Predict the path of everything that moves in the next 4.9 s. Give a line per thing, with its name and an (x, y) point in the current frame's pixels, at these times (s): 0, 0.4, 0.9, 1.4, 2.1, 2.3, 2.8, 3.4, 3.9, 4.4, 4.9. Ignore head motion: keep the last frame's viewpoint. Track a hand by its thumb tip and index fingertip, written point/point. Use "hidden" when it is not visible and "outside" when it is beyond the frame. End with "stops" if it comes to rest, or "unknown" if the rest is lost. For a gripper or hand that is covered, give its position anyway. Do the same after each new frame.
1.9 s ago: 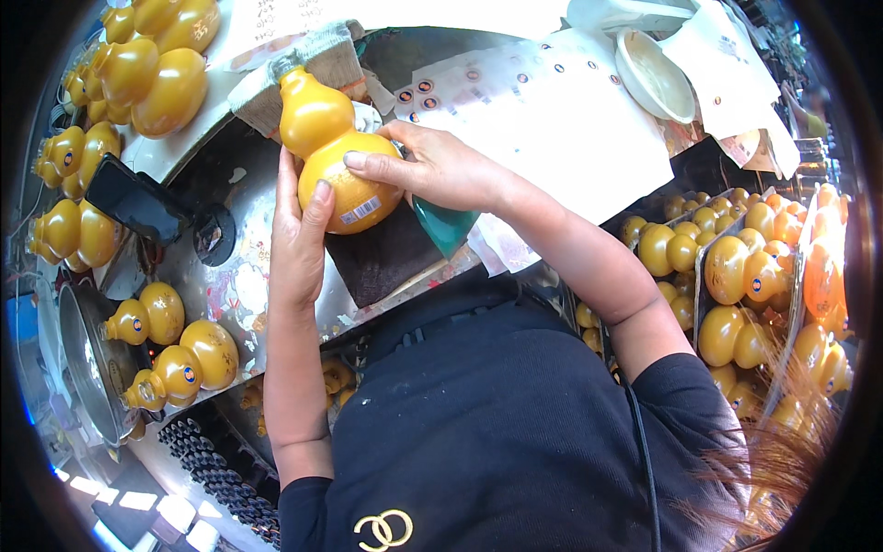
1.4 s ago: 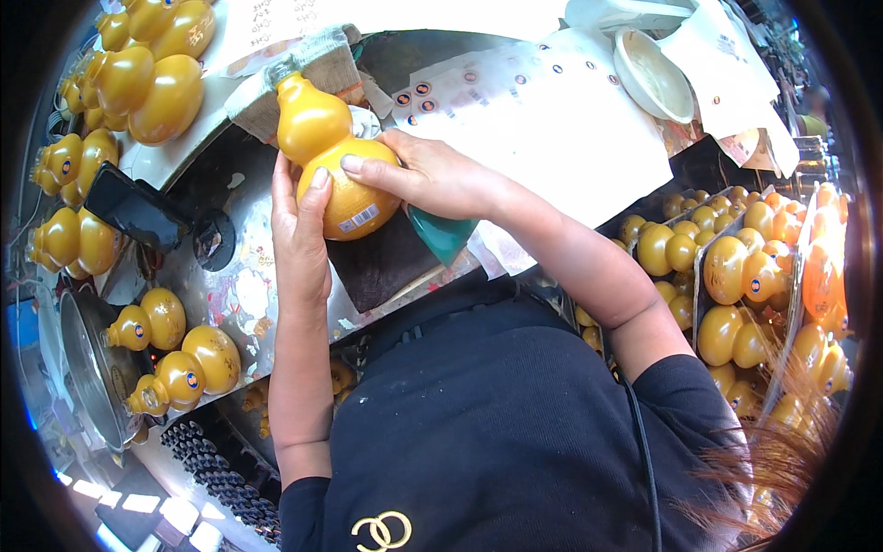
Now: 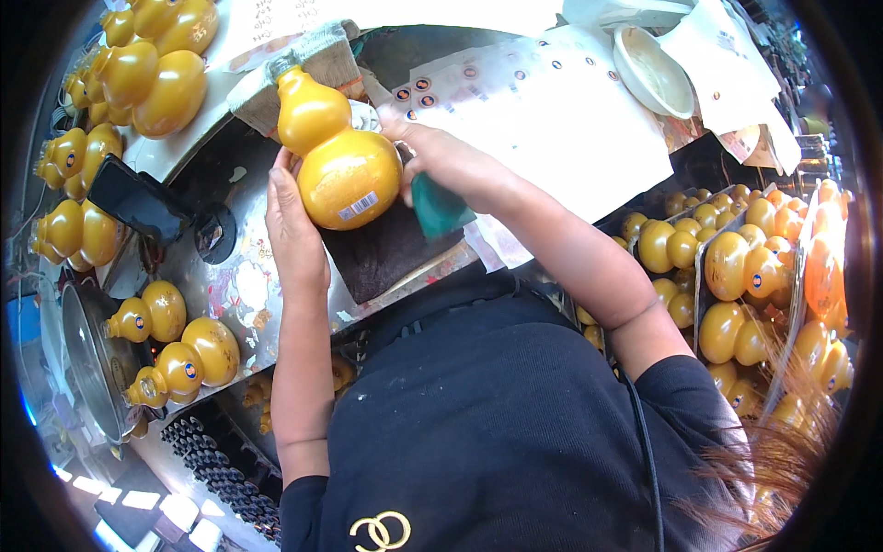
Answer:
green plastic scraper: (439, 207) (387, 191) (378, 212) (354, 230) (340, 125) (340, 140) (377, 227) (481, 122) (585, 176) (618, 251) (625, 231)
round logo decal: (556, 65) (556, 65) (556, 65) (556, 65) (556, 65) (556, 65) (556, 65) (556, 65) (592, 110) (597, 200) (582, 169)
left hand: (285, 168)/(284, 145) (316, 170)/(290, 139) (293, 169)/(301, 141) (303, 164)/(316, 137) (291, 171)/(305, 143) (288, 173)/(300, 143) (290, 165)/(310, 138) (259, 191)/(268, 157) (238, 210)/(246, 178) (231, 187)/(242, 154) (245, 166)/(248, 136)
right hand: (382, 121)/(381, 150) (384, 203)/(398, 152) (394, 220)/(387, 209) (374, 258)/(354, 243) (330, 131)/(327, 91) (321, 139)/(323, 99) (402, 255)/(383, 254) (496, 97)/(477, 104) (590, 134)/(572, 110) (610, 204)/(612, 222) (596, 169)/(588, 173)

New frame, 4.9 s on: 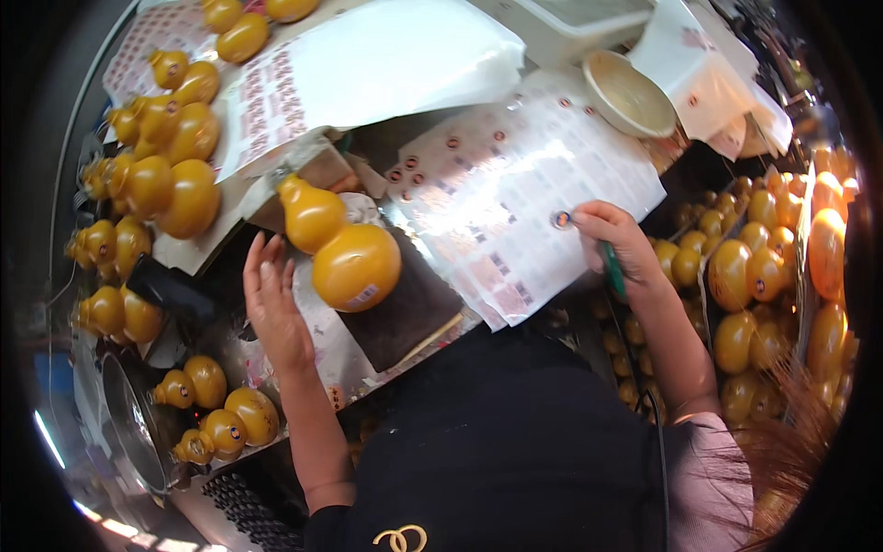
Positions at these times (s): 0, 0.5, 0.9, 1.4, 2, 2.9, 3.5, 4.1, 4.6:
green plastic scraper: (613, 269) (388, 248) (405, 242) (403, 237) (400, 238) (403, 238) (399, 244) (397, 242) (409, 240)
round logo decal: (561, 219) (307, 223) (311, 223) stops
left hand: (263, 265)/(261, 236) (283, 232)/(295, 207) (299, 229)/(296, 206) (307, 229)/(297, 207) (298, 223)/(301, 205) (297, 222)/(303, 206) (291, 218)/(307, 204) (287, 221)/(305, 203) (304, 233)/(305, 208)
right hand: (575, 216)/(570, 221) (316, 215)/(320, 214) (320, 205)/(340, 191) (316, 217)/(337, 208) (312, 216)/(337, 208) (315, 216)/(335, 210) (304, 205)/(341, 208) (310, 201)/(338, 211) (319, 230)/(338, 209)

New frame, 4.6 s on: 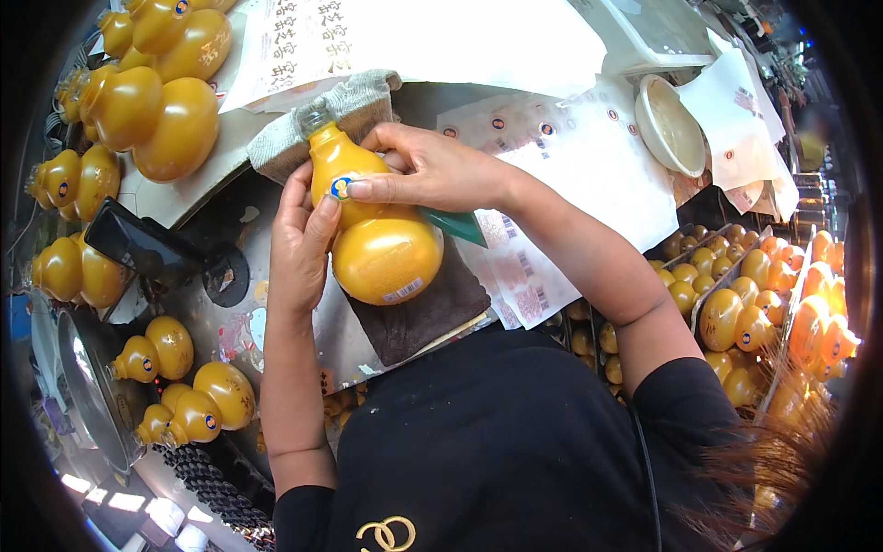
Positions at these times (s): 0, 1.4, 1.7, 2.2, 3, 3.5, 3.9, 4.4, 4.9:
yellow gourd-shaped bottle: (370, 224) (374, 215) (375, 218) (377, 213) (373, 211) (421, 243) (285, 501) (309, 462) (310, 449)
green plastic scraper: (454, 225) (461, 171) (361, 154) (323, 125) (357, 139) (490, 93) (399, 180) (348, 366) (313, 374)
round logo decal: (342, 188) (345, 180) (345, 180) (345, 180) (386, 236) (417, 277) (284, 503) hidden hidden
left hand: (329, 193)/(326, 158) (355, 196)/(340, 158) (362, 199)/(340, 158) (362, 195)/(342, 156) (275, 155)/(338, 143) (385, 203)/(357, 180) (257, 519)/(248, 511) (303, 466)/(302, 472) (309, 460)/(307, 466)
right hand: (355, 194)/(367, 167) (441, 74)/(424, 144) (347, 174)/(336, 136) (319, 129)/(302, 101) (345, 134)/(341, 113) (495, 81)/(486, 55) (406, 169)/(385, 140) (341, 368)/(326, 345) (304, 380)/(290, 355)

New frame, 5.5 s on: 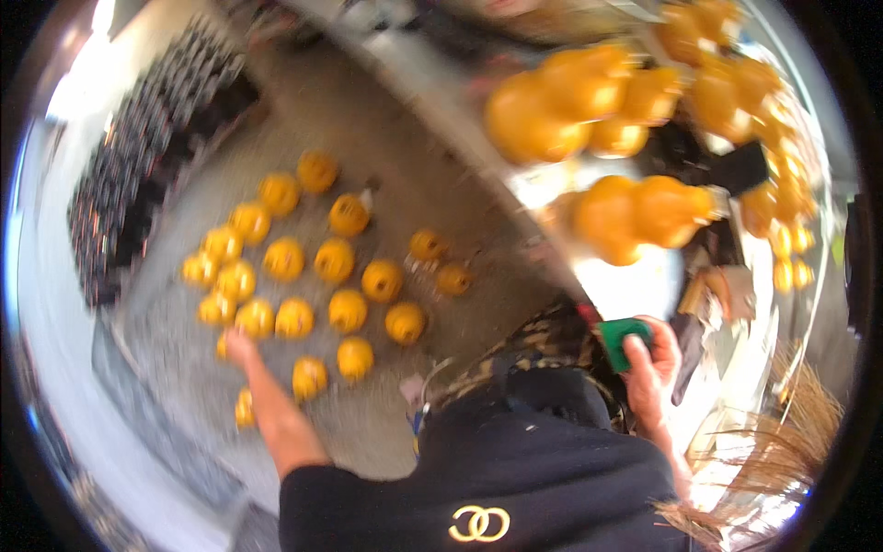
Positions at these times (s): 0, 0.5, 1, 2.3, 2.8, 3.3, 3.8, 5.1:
green plastic scraper: (624, 342) (648, 361) (690, 390) (691, 386) (696, 419) (690, 390) (691, 395) (654, 449)
yellow gourd-shaped bottle: (230, 345) (188, 224) hidden outside (833, 383) (743, 350) (741, 352) (744, 360)
left hand: (239, 326)/(237, 330) (124, 270)/(118, 253) outside outside unknown
right hand: (629, 341)/(635, 322) (655, 362)/(656, 343) (695, 392)/(699, 379) (697, 388)/(698, 372) (718, 383)/(723, 359) (720, 355)/(711, 327) (716, 362)/(717, 344) (676, 418)/(680, 407)

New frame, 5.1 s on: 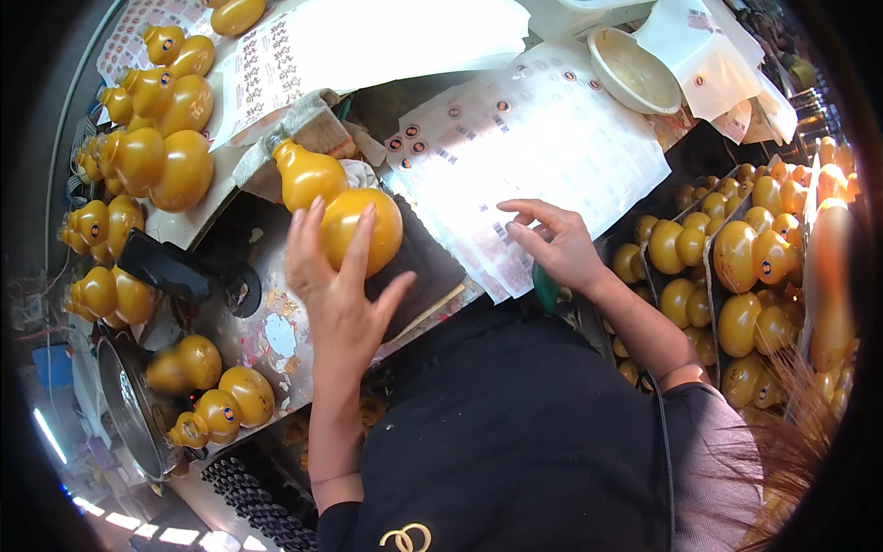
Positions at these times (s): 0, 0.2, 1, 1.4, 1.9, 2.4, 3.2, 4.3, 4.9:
green plastic scraper: (545, 287) (542, 286) (453, 310) (550, 227) (609, 307) (604, 283) hidden (450, 260) (448, 259)
clear barcode decal: (502, 233) (502, 233) (502, 233) (502, 233) (587, 232) (547, 237) (359, 242) stops
left hand: (399, 278)/(374, 214) (372, 275)/(301, 239) (367, 264)/(296, 221) (371, 259)/(304, 218) (372, 251)/(303, 212) (382, 258)/(310, 216) (318, 273)/(289, 203) (349, 252)/(310, 209) (347, 251)/(315, 209)
right hand: (512, 231)/(503, 211) (505, 233)/(495, 211) (401, 271)/(384, 216) (530, 175)/(511, 156) (598, 254)/(585, 222) (561, 235)/(544, 243) (406, 297)/(363, 225) (369, 245)/(378, 186) (372, 243)/(376, 189)

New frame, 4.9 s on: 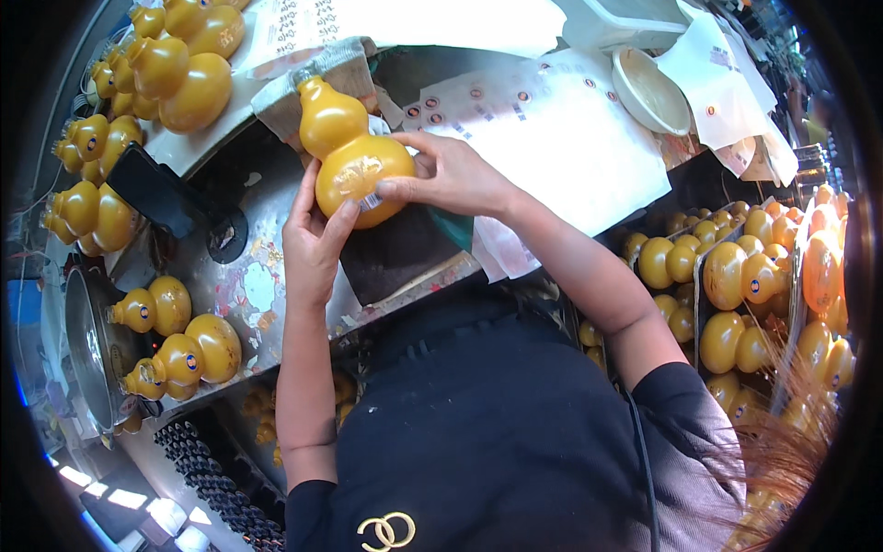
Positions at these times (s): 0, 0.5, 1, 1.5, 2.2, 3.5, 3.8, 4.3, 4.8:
green plastic scraper: (453, 226) (454, 227) (451, 233) (447, 181) (432, 194) (452, 215) (447, 239) (450, 224) (430, 160)
right hand: (382, 194)/(389, 148) (384, 194)/(389, 147) (378, 203)/(390, 148) (448, 142)/(425, 135) (431, 193)/(443, 173) (372, 157)/(383, 155) (373, 173)/(394, 138) (367, 164)/(386, 151) (430, 148)/(421, 136)

